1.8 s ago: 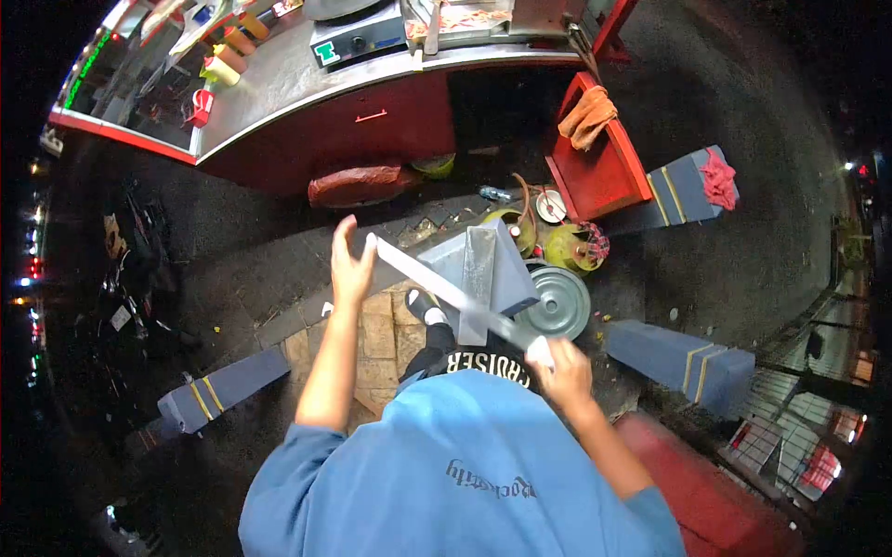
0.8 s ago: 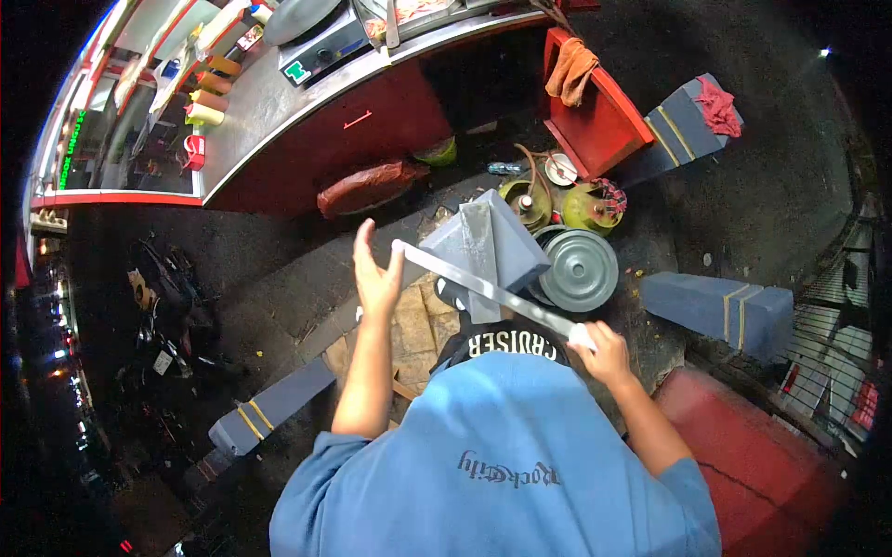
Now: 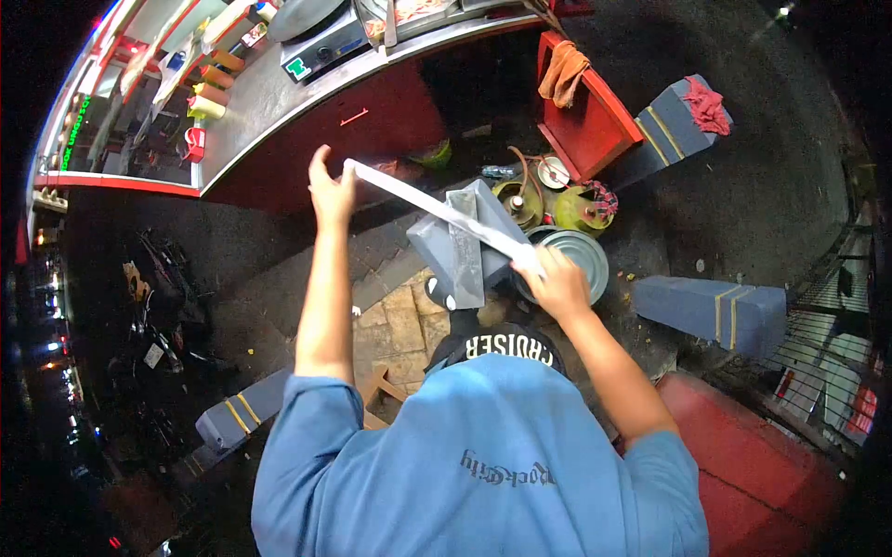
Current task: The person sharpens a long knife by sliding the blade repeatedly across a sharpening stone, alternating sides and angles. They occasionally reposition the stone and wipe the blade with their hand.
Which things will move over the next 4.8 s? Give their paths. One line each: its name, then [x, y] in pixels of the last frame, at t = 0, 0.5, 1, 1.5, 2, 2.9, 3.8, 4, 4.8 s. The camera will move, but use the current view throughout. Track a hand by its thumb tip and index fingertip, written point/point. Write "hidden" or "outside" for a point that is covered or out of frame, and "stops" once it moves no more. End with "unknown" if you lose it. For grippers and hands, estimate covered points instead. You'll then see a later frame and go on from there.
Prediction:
long knife with white handle: [454, 217] [470, 245] [489, 282] [492, 297] [487, 285] [441, 199] [552, 298] [552, 317] [546, 320]
left hand: [357, 163]/[331, 147] [375, 187]/[350, 169] [400, 218]/[377, 196] [402, 232]/[377, 209] [393, 219]/[371, 196] [347, 151]/[322, 140] [363, 250]/[353, 233] [426, 249]/[404, 234] [446, 253]/[403, 221]
right hand: [523, 271]/[538, 260] [542, 299]/[555, 283] [559, 332]/[572, 315] [560, 347]/[574, 330] [554, 335]/[567, 320] [503, 247]/[519, 236] [622, 378]/[617, 373] [616, 377]/[610, 378] [617, 368]/[611, 361]

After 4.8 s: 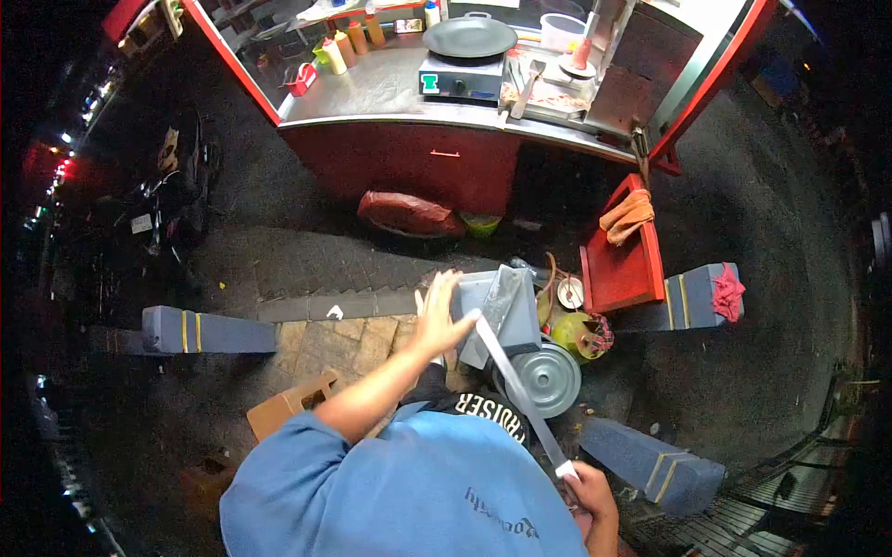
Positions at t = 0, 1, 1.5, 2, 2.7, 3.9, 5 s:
long knife with white handle: [527, 404] [541, 407] [540, 412] [537, 416] [524, 350] [519, 340] [532, 382]
left hand: [475, 311]/[456, 267] [486, 315]/[464, 263] [488, 318]/[469, 266] [482, 321]/[465, 270] [485, 256]/[458, 207] [483, 240]/[457, 194] [487, 292]/[464, 239]
right hand: [563, 469]/[560, 462] [574, 470]/[572, 464] [574, 475]/[570, 467] [573, 476]/[569, 470] [551, 431]/[549, 424] [542, 420]/[540, 413] [566, 459]/[563, 452]

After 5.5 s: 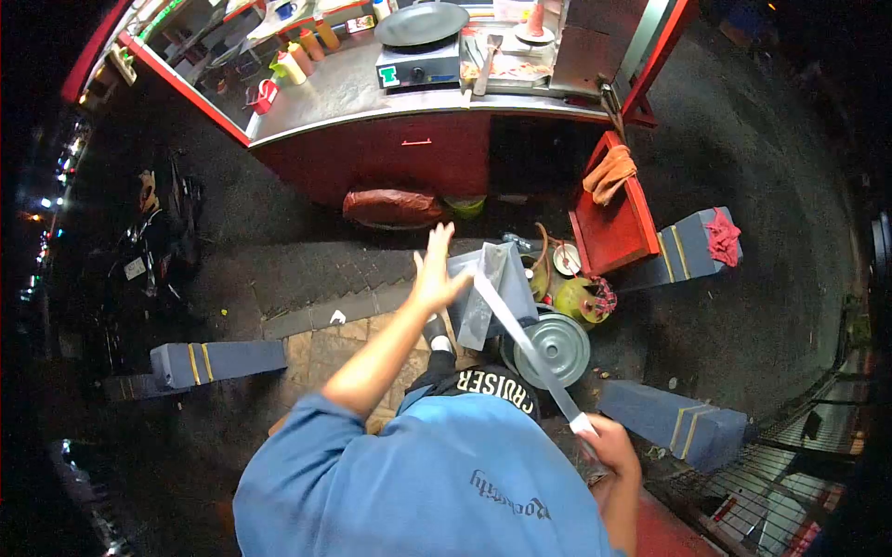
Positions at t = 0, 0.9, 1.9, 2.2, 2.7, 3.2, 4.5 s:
long knife with white handle: [534, 356] [517, 310] [512, 305] [531, 378] [534, 385] [538, 382] [517, 315]
left hand: [474, 268]/[448, 220] [466, 221]/[434, 178] [465, 214]/[437, 170] [472, 299]/[458, 250] [470, 305]/[455, 255] [472, 303]/[456, 251] [465, 225]/[434, 181]
right hand: [577, 428]/[573, 424] [555, 390]/[550, 387] [549, 384]/[545, 380] [581, 440]/[576, 434] [584, 447]/[579, 439] [588, 440]/[584, 432] [554, 393]/[550, 388]

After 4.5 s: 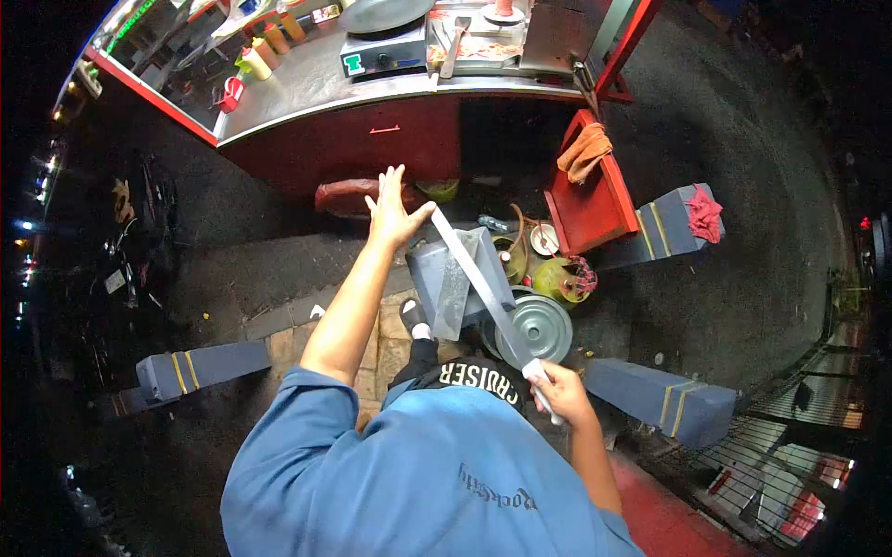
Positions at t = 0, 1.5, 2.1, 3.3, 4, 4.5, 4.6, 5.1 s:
long knife with white handle: [492, 302] [493, 305] [501, 324] [516, 371] [492, 302] [494, 307] [486, 296] [484, 294]
left hand: [434, 212]/[400, 169] [434, 212]/[399, 172] [438, 238]/[406, 192] [446, 293]/[424, 241] [436, 217]/[405, 175] [435, 225]/[406, 182] [430, 207]/[399, 168] [427, 202]/[397, 164]
right hand: [535, 380]/[531, 375] [536, 382]/[532, 376] [547, 400]/[543, 391] [571, 428]/[566, 422] [542, 383]/[537, 377] [543, 387]/[538, 381] [530, 378]/[524, 369] [527, 372]/[523, 366]

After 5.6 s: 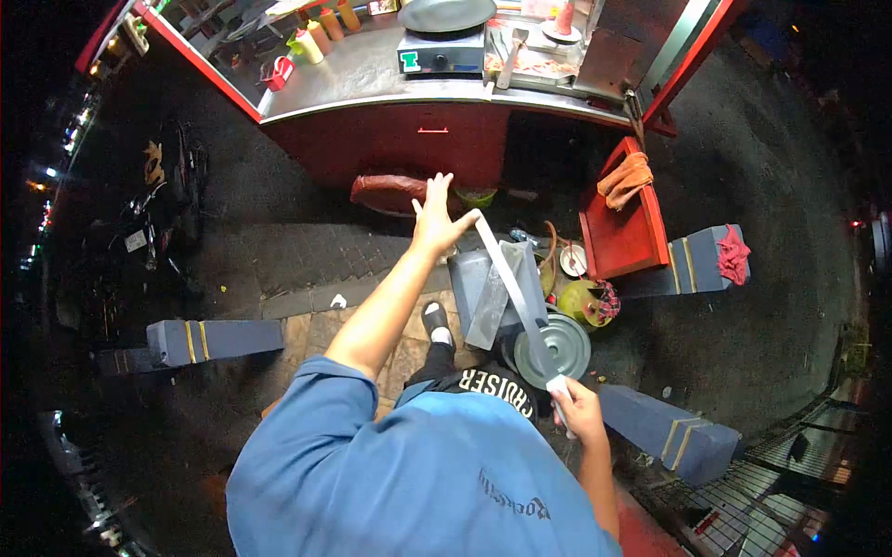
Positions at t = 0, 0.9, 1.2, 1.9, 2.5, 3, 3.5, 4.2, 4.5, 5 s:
long knife with white handle: [523, 312] [539, 349] [539, 364] [540, 359] [528, 317] [525, 316] [527, 319] [522, 323] [531, 341] [531, 348]
left hand: [479, 220]/[451, 177] [485, 264]/[465, 214] [485, 277]/[465, 226] [481, 276]/[461, 227] [474, 233]/[449, 189] [476, 227]/[452, 181] [475, 231]/[451, 184] [471, 230]/[451, 183] [475, 259]/[459, 213] [472, 266]/[459, 219]
right hand: [557, 397]/[554, 390] [578, 425]/[574, 417] [580, 438]/[577, 431] [582, 428]/[579, 427] [568, 401]/[564, 395] [563, 399]/[561, 395] [565, 399]/[560, 396] [557, 402]/[553, 394] [573, 418]/[569, 412] [573, 422]/[569, 421]

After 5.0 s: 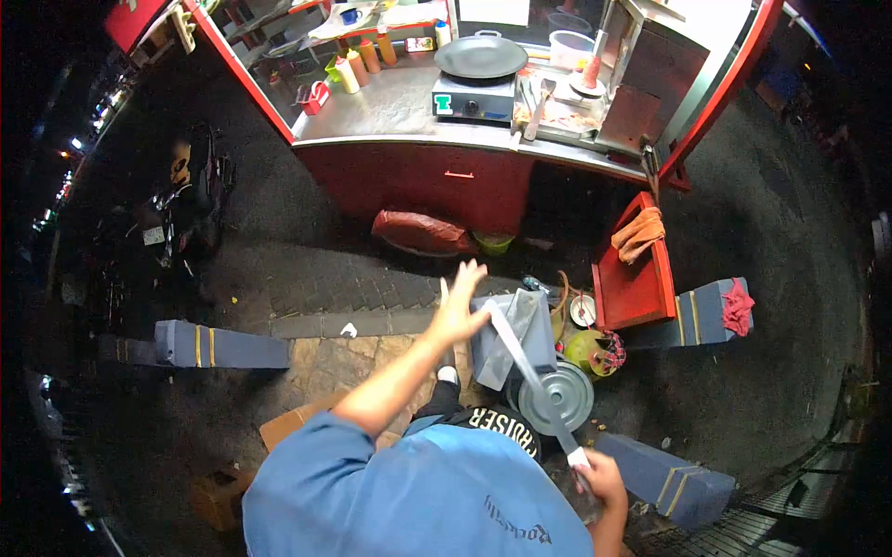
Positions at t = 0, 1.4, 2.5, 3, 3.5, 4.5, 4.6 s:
long knife with white handle: [539, 390] [536, 412] [541, 418] [545, 411] [550, 405] [544, 388] [551, 426]
left hand: [491, 309]/[482, 264] [490, 328]/[484, 280] [497, 337]/[490, 286] [497, 330]/[488, 280] [502, 324]/[488, 269] [498, 302]/[484, 251] [497, 345]/[489, 291]
right hand: [574, 463]/[570, 462] [571, 477]/[569, 473] [577, 483]/[575, 480] [584, 480]/[581, 473] [587, 477]/[585, 469] [575, 462]/[572, 453] [589, 487]/[586, 477]

